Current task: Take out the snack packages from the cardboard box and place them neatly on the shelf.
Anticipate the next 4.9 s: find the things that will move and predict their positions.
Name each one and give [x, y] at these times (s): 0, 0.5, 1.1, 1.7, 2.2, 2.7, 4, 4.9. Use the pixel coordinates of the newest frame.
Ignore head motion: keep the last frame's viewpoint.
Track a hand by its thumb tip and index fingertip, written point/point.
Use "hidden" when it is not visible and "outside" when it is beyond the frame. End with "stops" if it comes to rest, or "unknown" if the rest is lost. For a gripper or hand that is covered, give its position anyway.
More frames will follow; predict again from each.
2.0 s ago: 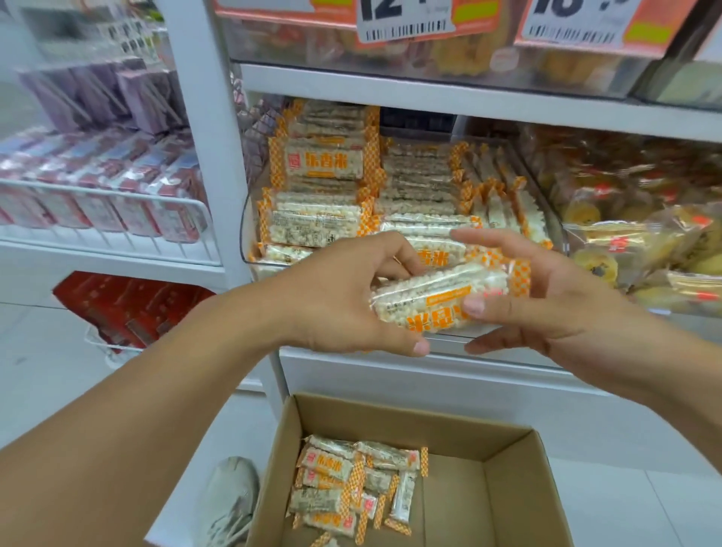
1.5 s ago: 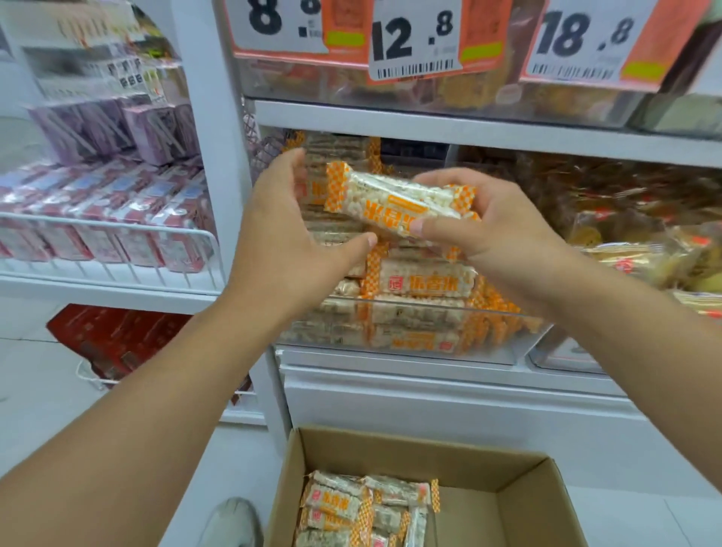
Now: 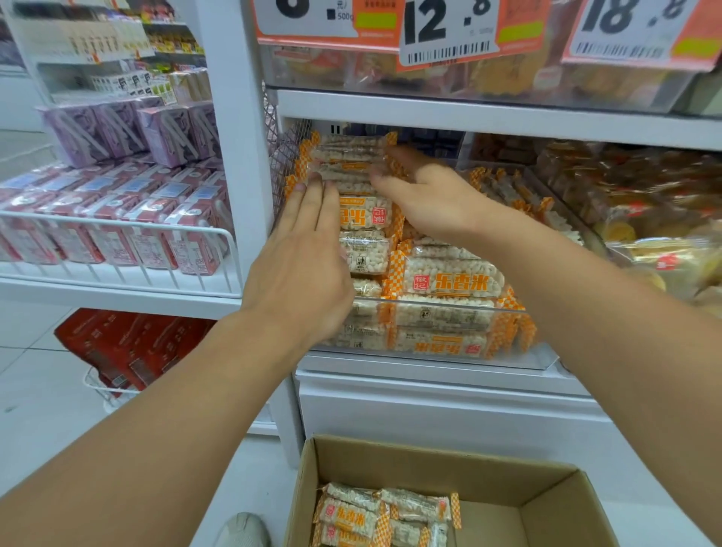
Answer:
bunch of orange-and-white snack bars: hidden outside outside outside outside outside outside [701, 404]
left hand: [337, 241]/[329, 172] [431, 407]/[405, 410] outside outside outside outside [434, 533]/[438, 511] [554, 293]/[524, 281]
right hand: [371, 169]/[383, 141] [446, 390]/[452, 427] outside outside outside outside outside [587, 342]/[543, 327]

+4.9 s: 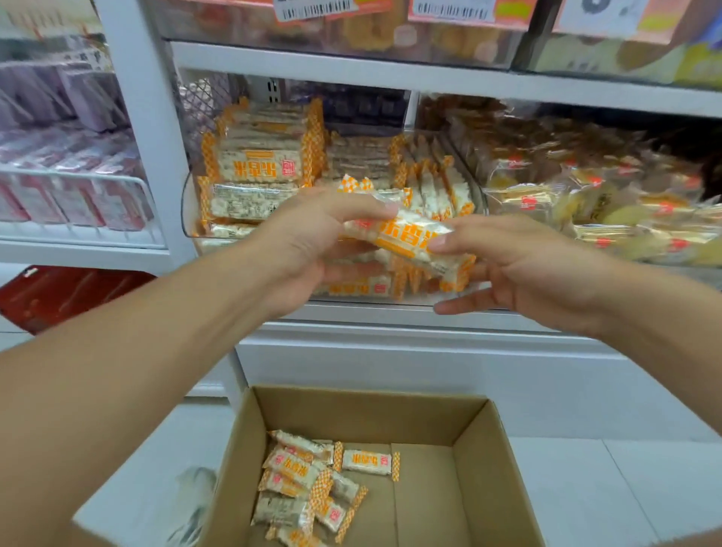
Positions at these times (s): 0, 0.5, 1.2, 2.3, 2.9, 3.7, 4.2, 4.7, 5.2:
bunch of orange-and-white snack bars: [404, 235] [405, 219] [402, 162] [360, 127] [360, 129] [360, 130] [362, 130] [342, 152] hidden
left hand: [404, 213]/[391, 210] [413, 225]/[383, 175] [324, 188]/[322, 183] [320, 230]/[317, 198] [316, 236]/[320, 192] [324, 242]/[320, 193] [325, 245]/[318, 192] [339, 270]/[330, 241] outside/[288, 523]
right hand: [424, 249]/[407, 248] [425, 216]/[427, 160] [425, 172]/[438, 144] [364, 135]/[380, 100] [369, 129]/[386, 88] [369, 128]/[394, 88] [377, 128]/[410, 110] [392, 210]/[402, 201] outside/[356, 508]

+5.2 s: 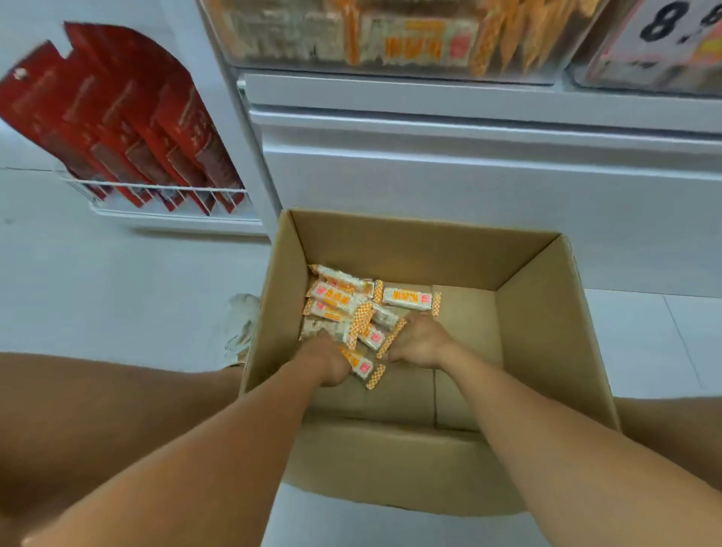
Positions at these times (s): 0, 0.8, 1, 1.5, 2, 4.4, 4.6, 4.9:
bunch of orange-and-white snack bars: [353, 361] [345, 374] [347, 360] [340, 354] [332, 351] hidden hidden outside
left hand: [359, 360]/[333, 340] [351, 296]/[349, 326] [363, 288]/[365, 308] [312, 299]/[350, 323] [299, 299]/[354, 336] unknown
right hand: [379, 366]/[397, 332] [404, 319]/[415, 311] [373, 364]/[378, 342] [371, 321]/[374, 296] [365, 333]/[351, 304] outside outside outside

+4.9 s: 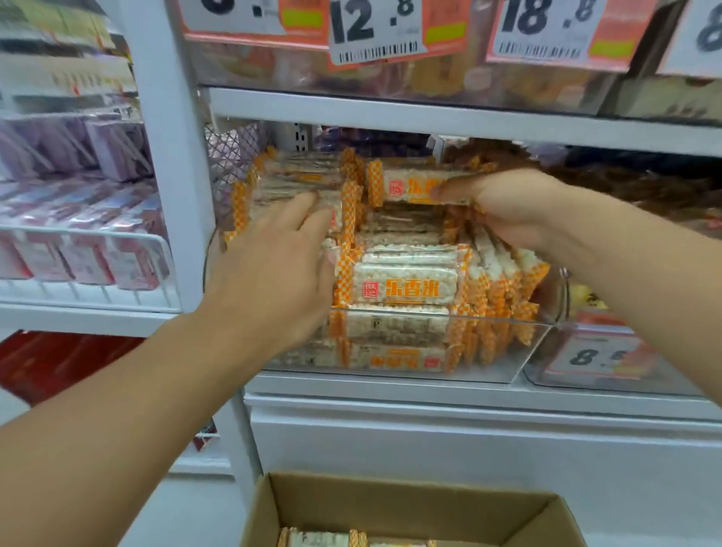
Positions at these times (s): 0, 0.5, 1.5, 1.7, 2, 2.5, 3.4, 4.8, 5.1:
bunch of orange-and-white snack bars: [423, 185] [405, 190] [396, 188] [394, 190] [402, 192] hidden hidden hidden hidden
left hand: [327, 250]/[324, 205] [324, 256]/[322, 209] [336, 255]/[336, 199] [336, 257]/[338, 193] [337, 265]/[339, 201] outside outside outside [401, 481]/[423, 539]
right hand: [422, 199]/[427, 176] [400, 198]/[413, 149] [391, 193]/[377, 157] [392, 193]/[392, 145] [408, 202]/[407, 153] [380, 542]/[388, 543] outside outside [417, 491]/[410, 487]

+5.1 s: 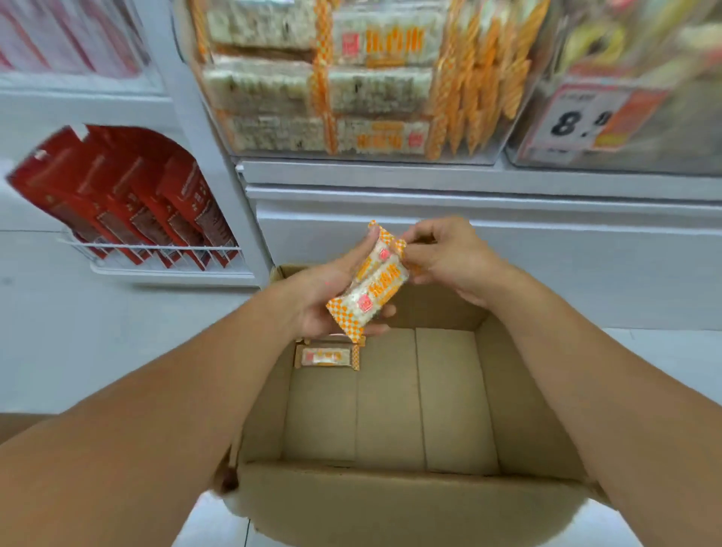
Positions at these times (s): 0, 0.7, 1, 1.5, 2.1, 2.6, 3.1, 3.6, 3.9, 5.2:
bunch of orange-and-white snack bars: [369, 288] outside outside outside outside outside outside outside outside hidden
bunch of orange-and-white snack bars: [327, 356] [327, 356] [327, 356] hidden hidden hidden hidden hidden hidden [329, 374]
left hand: [382, 239]/[400, 285] outside outside outside outside outside outside outside outside [323, 397]/[323, 353]
right hand: [399, 260]/[392, 255] [453, 28]/outside [413, 15]/outside outside outside outside outside outside outside [346, 394]/[349, 378]

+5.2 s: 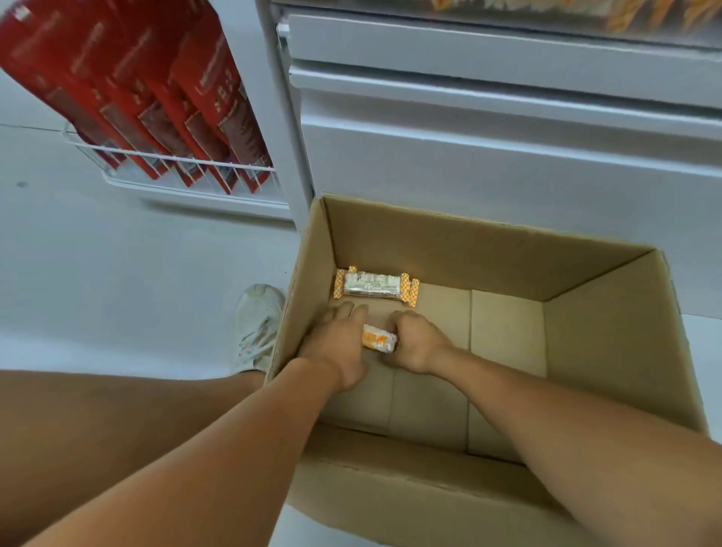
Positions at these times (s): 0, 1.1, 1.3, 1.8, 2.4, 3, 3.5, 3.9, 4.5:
bunch of orange-and-white snack bars: [372, 338] [386, 307] [376, 310] [364, 324] [481, 190] outside hidden outside outside
left hand: [360, 360]/[363, 309] [393, 267]/[408, 295] [399, 304]/[389, 301] [357, 286]/[353, 314] [481, 140]/[481, 202] unknown
right hand: [385, 357]/[389, 339] [423, 321]/[409, 322] [392, 316]/[395, 331] [395, 348]/[395, 317] [568, 202]/[509, 145] unknown

